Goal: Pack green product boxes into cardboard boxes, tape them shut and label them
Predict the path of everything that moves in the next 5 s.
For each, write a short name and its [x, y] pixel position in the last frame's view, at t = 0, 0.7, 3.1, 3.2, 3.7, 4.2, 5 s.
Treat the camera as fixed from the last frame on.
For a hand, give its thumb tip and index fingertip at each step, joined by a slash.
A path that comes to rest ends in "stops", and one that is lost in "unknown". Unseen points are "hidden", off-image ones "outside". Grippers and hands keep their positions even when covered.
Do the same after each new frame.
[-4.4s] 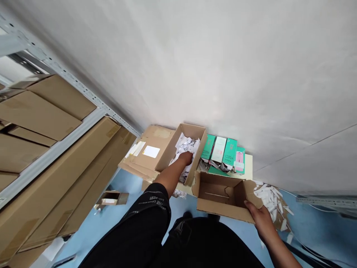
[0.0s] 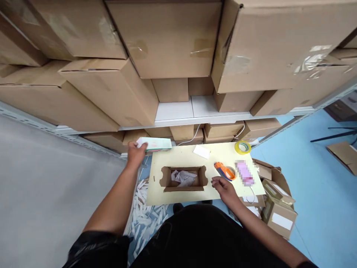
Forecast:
small brown cardboard box: [184, 179] [184, 179] outside outside outside outside outside
green and white product box: [155, 144] [183, 184] outside outside outside outside outside
left hand: [148, 144]/[140, 144] [172, 181]/[170, 184] unknown
right hand: [213, 182]/[211, 180] [197, 180]/[199, 180] outside unknown

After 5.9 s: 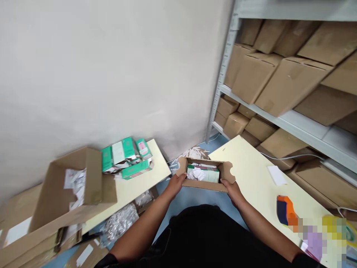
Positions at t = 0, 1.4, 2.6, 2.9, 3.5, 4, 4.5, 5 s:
small brown cardboard box: [205, 175] [252, 169] [252, 170] [250, 170] [250, 170] [246, 172] stops
green and white product box: [205, 174] [251, 172] [251, 172] [251, 172] hidden hidden hidden hidden
crumpled white paper wad: [196, 174] [244, 168] [244, 168] [244, 168] hidden hidden hidden hidden
orange and blue tape dispenser: [287, 211] [287, 211] [287, 211] [287, 211] [287, 211] [280, 204] [290, 204] [285, 181]
left hand: [185, 172]/[187, 170] [239, 148]/[237, 151] [247, 161]/[250, 157] [248, 163]/[249, 160] [246, 160]/[251, 161] [248, 160]/[253, 159] [247, 161]/[252, 160] [245, 161]/[252, 164]
right hand: [226, 177]/[227, 172] [274, 187]/[274, 187] [263, 181]/[265, 178] [267, 179]/[269, 179] [265, 177]/[271, 179] [279, 204]/[283, 206] [293, 203]/[288, 205] [299, 182]/[293, 184]

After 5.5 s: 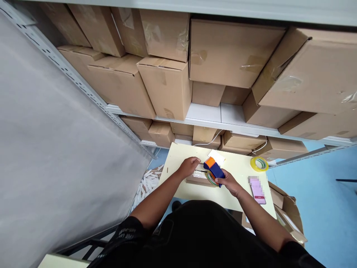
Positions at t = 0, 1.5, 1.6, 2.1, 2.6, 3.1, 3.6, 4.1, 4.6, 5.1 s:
orange and blue tape dispenser: [214, 171] [205, 175] [205, 174] [204, 171] [228, 175] [246, 178] [237, 183] [234, 180] stops
left hand: [200, 160]/[201, 163] [178, 171]/[180, 174] [182, 171]/[184, 174] [191, 178]/[193, 163] [196, 180]/[194, 162] unknown
right hand: [215, 179]/[215, 174] [212, 185]/[210, 178] [211, 185]/[210, 177] [210, 183]/[209, 176] [235, 187]/[235, 181] [251, 189]/[251, 184] [233, 185]/[239, 187] [232, 187]/[234, 185] [217, 188]/[217, 178] [215, 176]/[216, 183]

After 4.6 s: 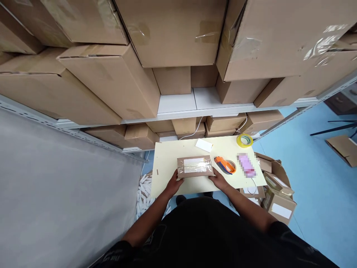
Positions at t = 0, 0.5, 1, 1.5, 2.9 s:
orange and blue tape dispenser: [225, 165] [225, 165] [225, 164] [236, 167] [224, 207]
left hand: [184, 178]/[182, 168] [182, 169]/[180, 175] [178, 173]/[177, 171] [223, 155]/[222, 155] [213, 169]/[213, 167]
right hand: [210, 176]/[209, 166] [206, 166]/[208, 171] [224, 170]/[225, 167] [242, 171]/[236, 168] [222, 199]/[219, 204]

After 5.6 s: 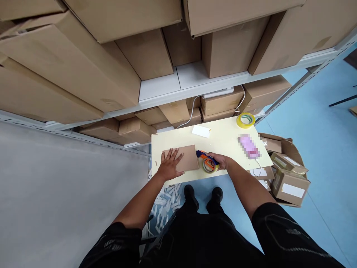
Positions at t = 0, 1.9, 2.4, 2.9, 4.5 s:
small brown cardboard box: [181, 159] [181, 158] [181, 157] [180, 156] [184, 151]
orange and blue tape dispenser: [208, 162] [206, 173] [208, 164] [212, 161] [202, 191]
left hand: [183, 173]/[183, 153] [190, 176]/[184, 159] [187, 170]/[182, 151] [188, 167]/[181, 150] [192, 167]/[185, 152]
right hand: [205, 154]/[206, 159] [207, 166]/[208, 174] [205, 157]/[208, 164] [210, 156]/[212, 161] [205, 185]/[205, 194]

